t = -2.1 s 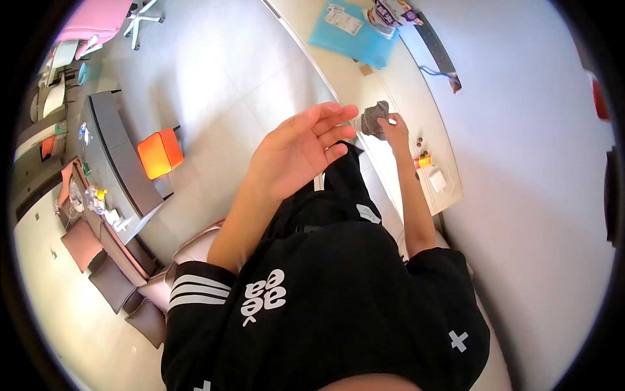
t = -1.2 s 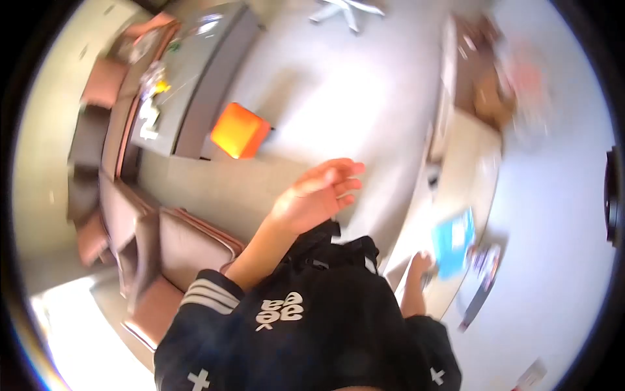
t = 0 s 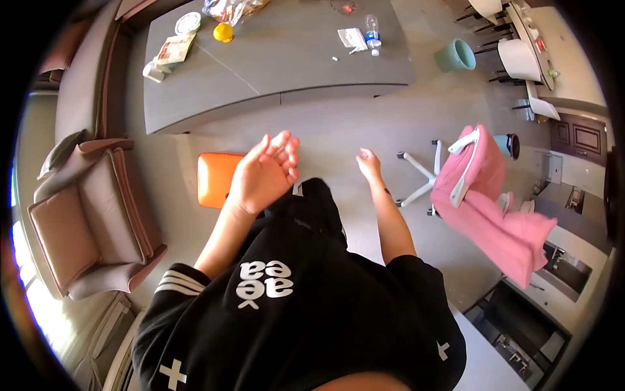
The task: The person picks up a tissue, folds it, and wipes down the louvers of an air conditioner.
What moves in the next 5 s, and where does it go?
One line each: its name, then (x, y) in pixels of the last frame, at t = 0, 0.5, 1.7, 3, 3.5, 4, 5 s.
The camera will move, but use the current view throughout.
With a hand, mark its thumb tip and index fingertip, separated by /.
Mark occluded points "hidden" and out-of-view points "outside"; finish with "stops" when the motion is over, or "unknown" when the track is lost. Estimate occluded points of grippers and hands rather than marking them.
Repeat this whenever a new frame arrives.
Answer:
white tissue pack: (352, 39) (352, 39) outside outside outside (359, 5) (321, 107)
white tissue sheet: hidden hidden hidden outside outside (300, 18) (192, 162)
left hand: (263, 136)/(284, 132) (317, 28)/(321, 30) outside outside outside (273, 11)/(256, 19) (231, 260)/(217, 209)
right hand: (359, 155)/(364, 149) (355, 45)/(358, 43) outside outside outside (351, 0)/(352, 3) (210, 167)/(192, 155)

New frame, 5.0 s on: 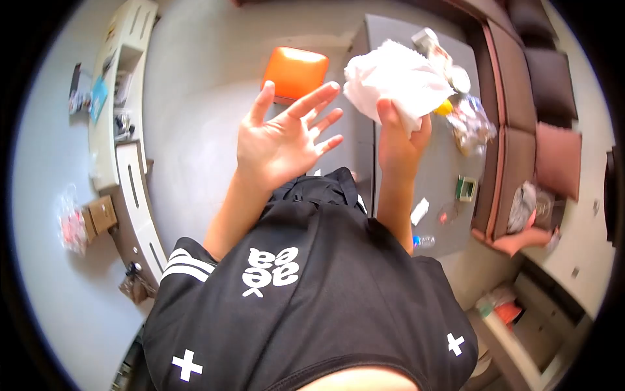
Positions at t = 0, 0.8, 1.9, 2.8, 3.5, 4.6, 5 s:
white tissue sheet: (395, 82) (121, 9) hidden hidden hidden hidden hidden
left hand: (269, 85)/(333, 86) (97, 40)/(129, 17) unknown
right hand: (387, 98)/(399, 82) (122, 3)/(124, 8) unknown

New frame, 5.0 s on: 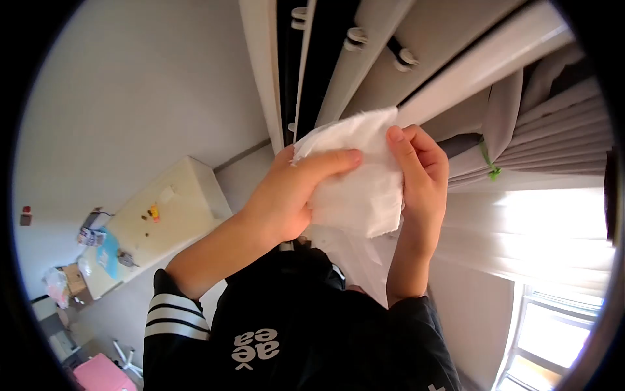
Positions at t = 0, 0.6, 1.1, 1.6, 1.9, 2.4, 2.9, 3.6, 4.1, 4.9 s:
white tissue sheet: (357, 174) (389, 158) (398, 124) (406, 107) (407, 111) (418, 111) (416, 115) (356, 168) (335, 161) (313, 120)
left hand: (357, 153)/(360, 143) (367, 125)/(377, 130) (377, 111)/(384, 104) (383, 91)/(393, 89) (377, 84)/(392, 90) (387, 83)/(401, 94) (382, 84)/(395, 80) (351, 146)/(351, 132) (316, 153)/(324, 148) (302, 108)/(293, 120)
right hand: (396, 129)/(388, 146) (419, 124)/(411, 129) (447, 171)/(455, 149) (446, 175)/(449, 150) (445, 176)/(447, 149) (445, 183)/(443, 152) (452, 188)/(445, 152) (459, 176)/(405, 138) (361, 148)/(370, 139) (372, 134)/(379, 118)

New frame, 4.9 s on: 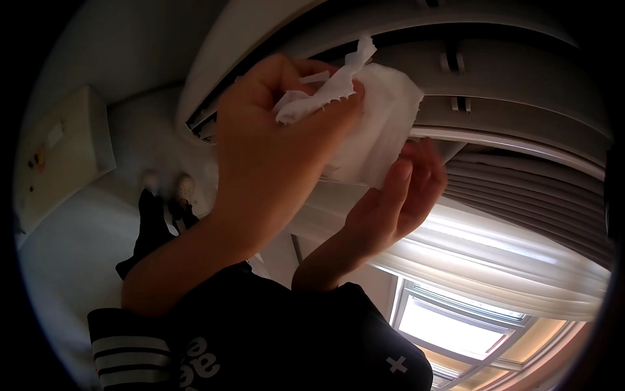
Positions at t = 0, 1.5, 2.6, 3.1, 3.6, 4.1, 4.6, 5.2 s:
white tissue sheet: (366, 117) (429, 56) (383, 38) (436, 95) (382, 81) (439, 94) (500, 115) (534, 122)
left hand: (355, 91)/(331, 98) (437, 76)/(419, 75) (404, 40)/(355, 65) (463, 108)/(397, 30) (399, 107)/(361, 44) (421, 129)/(403, 67) (479, 115)/(484, 86) (521, 132)/(527, 99)
right hand: (409, 161)/(411, 141) (408, 123)/(408, 109) (408, 117)/(398, 94) (458, 124)/(456, 113) (446, 122)/(438, 115) (479, 182)/(483, 160) (511, 241)/(513, 226) (507, 262)/(508, 251)

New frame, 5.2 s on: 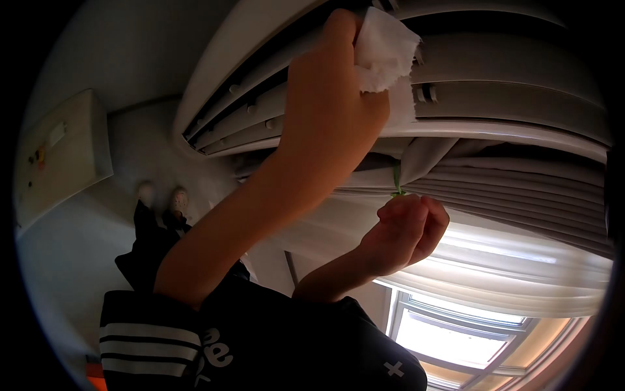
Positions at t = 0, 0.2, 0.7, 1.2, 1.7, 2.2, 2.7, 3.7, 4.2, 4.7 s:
white tissue sheet: (387, 64) (372, 67) (344, 62) (292, 60) (300, 22) (304, 15) (292, 22) (265, 24) (279, 12) (285, 33)
left hand: (379, 76)/(368, 49) (380, 69)/(367, 45) (364, 67)/(350, 40) (303, 44)/(291, 35) (307, 30)/(285, 6) (320, 12)/(306, 1) (297, 9)/(295, 3) (272, 16)/(262, 5) (283, 18)/(267, 11) (281, 8)/(272, 12)
right hand: (426, 208)/(427, 198) (418, 211)/(417, 201) (401, 203)/(404, 196) (380, 184)/(385, 178) (372, 185)/(377, 179) (376, 193)/(373, 186) (368, 175)/(366, 169) (353, 158)/(353, 149) (335, 150)/(342, 146) (327, 148)/(332, 145)

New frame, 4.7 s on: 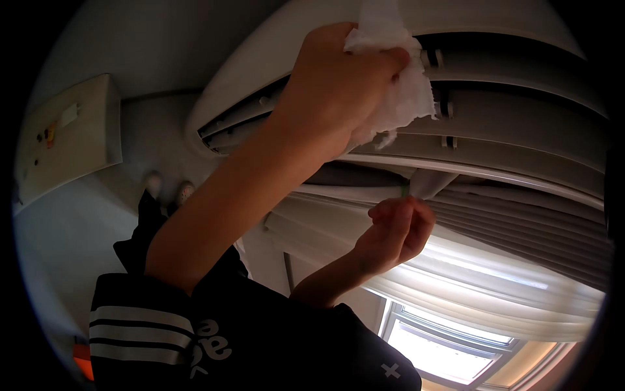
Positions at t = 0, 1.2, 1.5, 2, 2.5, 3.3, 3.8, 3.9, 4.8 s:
white tissue sheet: (395, 80) (241, 99) (212, 97) (201, 105) (204, 111) (215, 102) (217, 93) (220, 103) (370, 44)
left hand: (409, 58)/(377, 46) (242, 92)/(235, 79) (208, 92)/(212, 79) (198, 120)/(189, 93) (195, 120)/(199, 103) (188, 133)/(193, 96) (190, 120)/(205, 84) (196, 136)/(207, 94) (357, 71)/(357, 46)
right hand: (407, 203)/(411, 200) (273, 114)/(281, 105) (246, 102)/(250, 95) (187, 134)/(225, 105) (203, 130)/(233, 110) (221, 109)/(239, 98) (238, 97)/(250, 91) (240, 101)/(249, 95) (325, 173)/(321, 150)

